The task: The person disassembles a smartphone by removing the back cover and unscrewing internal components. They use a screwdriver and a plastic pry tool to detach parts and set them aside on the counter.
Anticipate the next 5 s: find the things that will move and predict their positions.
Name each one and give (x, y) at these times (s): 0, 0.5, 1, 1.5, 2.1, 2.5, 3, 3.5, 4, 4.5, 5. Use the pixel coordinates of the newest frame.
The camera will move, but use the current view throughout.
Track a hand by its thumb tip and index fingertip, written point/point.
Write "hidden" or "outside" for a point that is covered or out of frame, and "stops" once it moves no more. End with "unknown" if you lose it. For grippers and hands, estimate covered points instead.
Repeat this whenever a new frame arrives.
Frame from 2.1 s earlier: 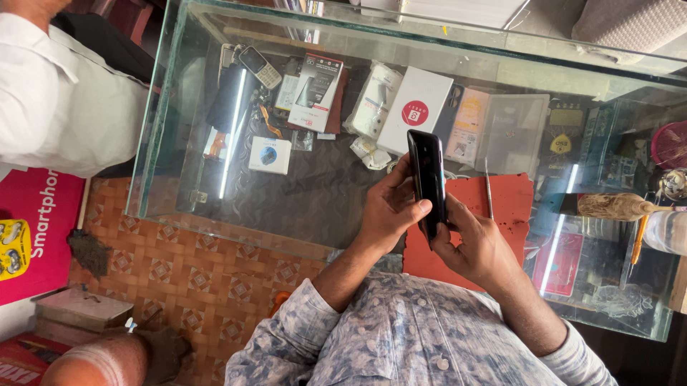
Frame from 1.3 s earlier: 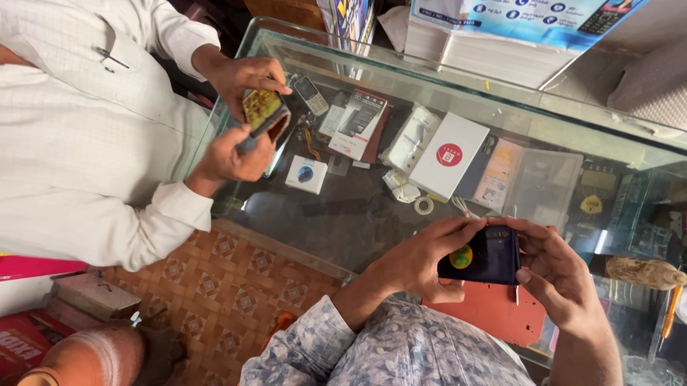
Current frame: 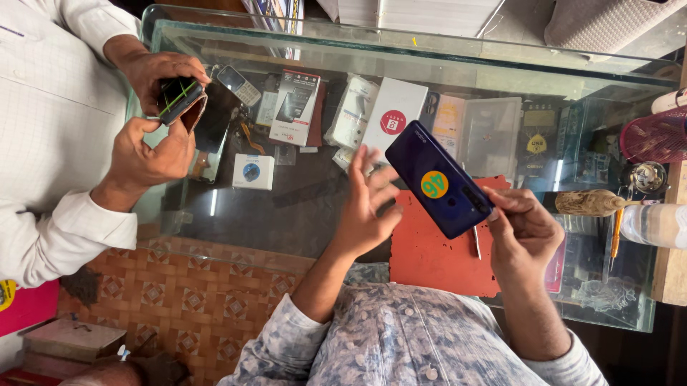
smartphone body: (439, 179) (407, 197) (411, 201) (405, 194) (411, 203) (418, 202) (428, 205) (431, 205) (435, 205) (423, 210) (408, 211)
dark blue phone back cover: (438, 180) (405, 198) (409, 202) (404, 196) (411, 207) (418, 205) (426, 211) (429, 212) (432, 212) (420, 217) (405, 221)
thin metal pry tool: (473, 220) (473, 220) (473, 220) (473, 220) (471, 200) (506, 213) (537, 200) (534, 193) (537, 176) (522, 181) (514, 191)
left hand: (399, 202)/(360, 141) (434, 209)/(375, 145) (421, 201)/(381, 143) (435, 202)/(376, 147) (443, 202)/(398, 176) (443, 201)/(406, 186) (451, 208)/(433, 189) (454, 210)/(437, 193) (451, 212)/(434, 195) (443, 217)/(420, 199) (432, 216)/(395, 203)
right hand: (493, 206)/(496, 201) (443, 244)/(436, 224) (440, 235)/(438, 227) (449, 231)/(436, 214) (468, 211)/(481, 216) (502, 193)/(490, 202) (486, 203)/(488, 195) (486, 198)/(488, 190) (484, 193)/(485, 191) (471, 200)/(471, 198) (457, 208)/(457, 204)

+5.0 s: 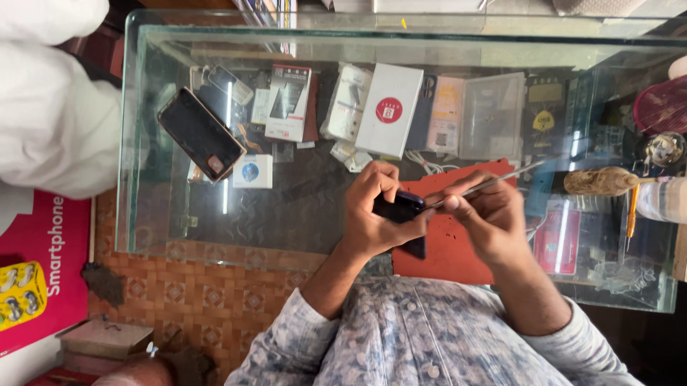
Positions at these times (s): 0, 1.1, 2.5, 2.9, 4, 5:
smartphone body: (401, 207) (424, 178) (400, 153) (392, 173) (418, 214) (430, 218)
dark blue phone back cover: (399, 218) (420, 190) (408, 180) (471, 213) (574, 215) (574, 215)
thin metal pry tool: (488, 182) (522, 188) (476, 170) (482, 176) (498, 191) (529, 191)
left hand: (426, 210)/(388, 200) (424, 186)/(407, 177) (369, 155)/(378, 160) (365, 169)/(372, 164) (400, 232)/(400, 221) (426, 231)/(405, 220)
right hand: (452, 200)/(452, 196) (472, 194)/(472, 191) (446, 200)/(450, 192) (520, 233)/(529, 230) (492, 211)/(509, 193) (630, 221)/(634, 225)

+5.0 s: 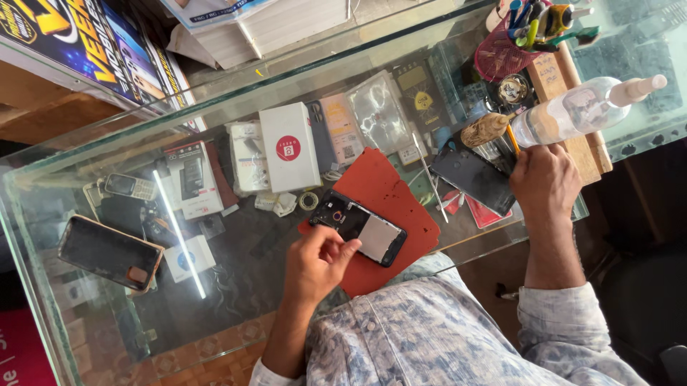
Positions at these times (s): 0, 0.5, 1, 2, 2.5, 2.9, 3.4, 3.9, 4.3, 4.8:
smartphone body: (359, 227) (363, 224) (367, 226) (354, 204) (350, 197) (354, 203) stops
orange screwdriver: (513, 142) (529, 141) (552, 156) (422, 189) (375, 240) (370, 211) (355, 218) (344, 225) (337, 223) (347, 214)
left hand: (359, 242)/(338, 240) (359, 244)/(325, 193) (368, 253)/(365, 211) (364, 231)/(319, 190) (336, 223)/(305, 190) (339, 233)/(320, 206) stops
right hand: (525, 153)/(530, 155) (539, 164)/(543, 167) (526, 171)/(592, 137) (410, 207)/(438, 178) (377, 254)/(384, 210) (373, 224)/(386, 199) (360, 227)/(365, 211) (348, 232)/(345, 220) (362, 232)/(344, 229) (344, 223)/(346, 204)

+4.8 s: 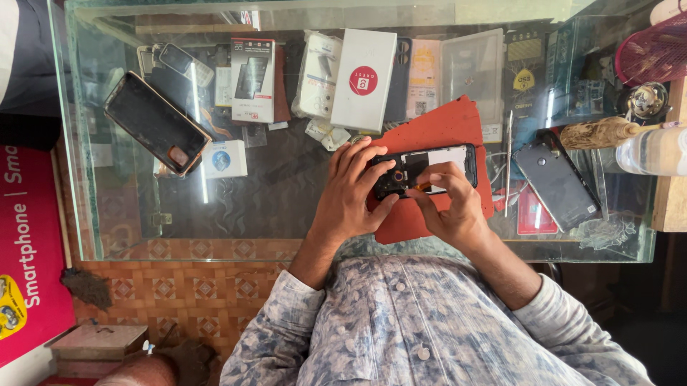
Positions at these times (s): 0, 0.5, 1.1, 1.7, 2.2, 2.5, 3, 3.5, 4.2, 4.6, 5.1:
orange screwdriver: (425, 179) (414, 179) (432, 176) (431, 167) (411, 172) (416, 166) (411, 171) (418, 159) (423, 153) (445, 150) (435, 159)
left hand: (397, 196)/(390, 164) (396, 197)/(391, 165) (401, 203)/(398, 196) (393, 192)/(391, 175) (403, 200)/(394, 170) (398, 194)/(387, 179) (406, 201)/(395, 202) (413, 197)/(402, 205) (412, 195)/(403, 197) (412, 196)/(403, 197) (391, 189)/(393, 184)
right hand: (409, 188)/(430, 168) (418, 203)/(431, 189) (427, 190)/(458, 161) (425, 177)/(451, 159) (412, 181)/(411, 174) (411, 168)/(422, 156) (417, 183)/(423, 173) (408, 161)/(428, 144) (422, 161)/(438, 140) (438, 157)/(471, 131) (430, 172)/(465, 135)

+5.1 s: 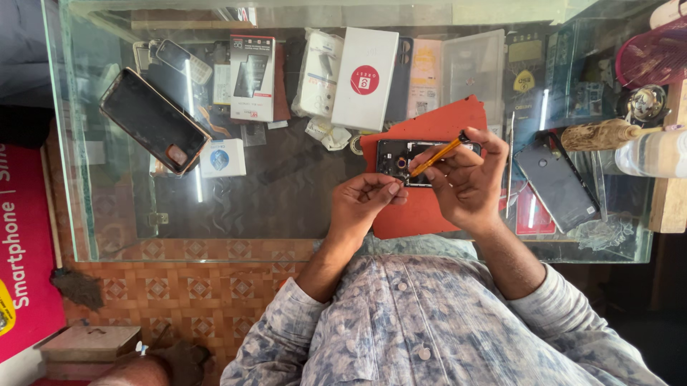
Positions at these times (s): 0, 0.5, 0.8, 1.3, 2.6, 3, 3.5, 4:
smartphone body: (427, 164) (427, 167) (422, 179) stops
orange screwdriver: (436, 158) (427, 124) (427, 140) (418, 160) (403, 170) (407, 164) (404, 164) (419, 154)
left hand: (391, 187)/(393, 182) (364, 177)/(357, 171) (371, 183)/(365, 178) (372, 180)/(366, 177) stops
right hand: (431, 170)/(467, 133) (424, 135)/(448, 95) (422, 152)/(446, 117) (420, 166)/(433, 147) (409, 182)/(416, 178) (396, 171)/(421, 152) (414, 173)/(416, 164) (404, 157)/(429, 138)

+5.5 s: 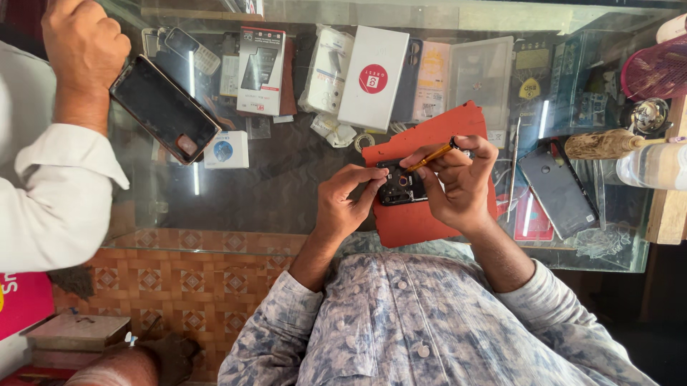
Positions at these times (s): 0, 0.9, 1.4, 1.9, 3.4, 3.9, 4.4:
orange screwdriver: (430, 157) (420, 157) (403, 168) (391, 174) (402, 167) (410, 158) (409, 160)
left hand: (382, 179)/(382, 171) (377, 175)/(377, 168) (363, 168)/(361, 161) (351, 164)/(348, 157) (364, 163)/(363, 157) stops
right hand: (423, 168)/(453, 141) (414, 168)/(444, 144) (397, 176)/(417, 151) (396, 189)/(397, 179) (391, 169)/(396, 150) (407, 171)/(426, 141) (402, 172)/(423, 138)

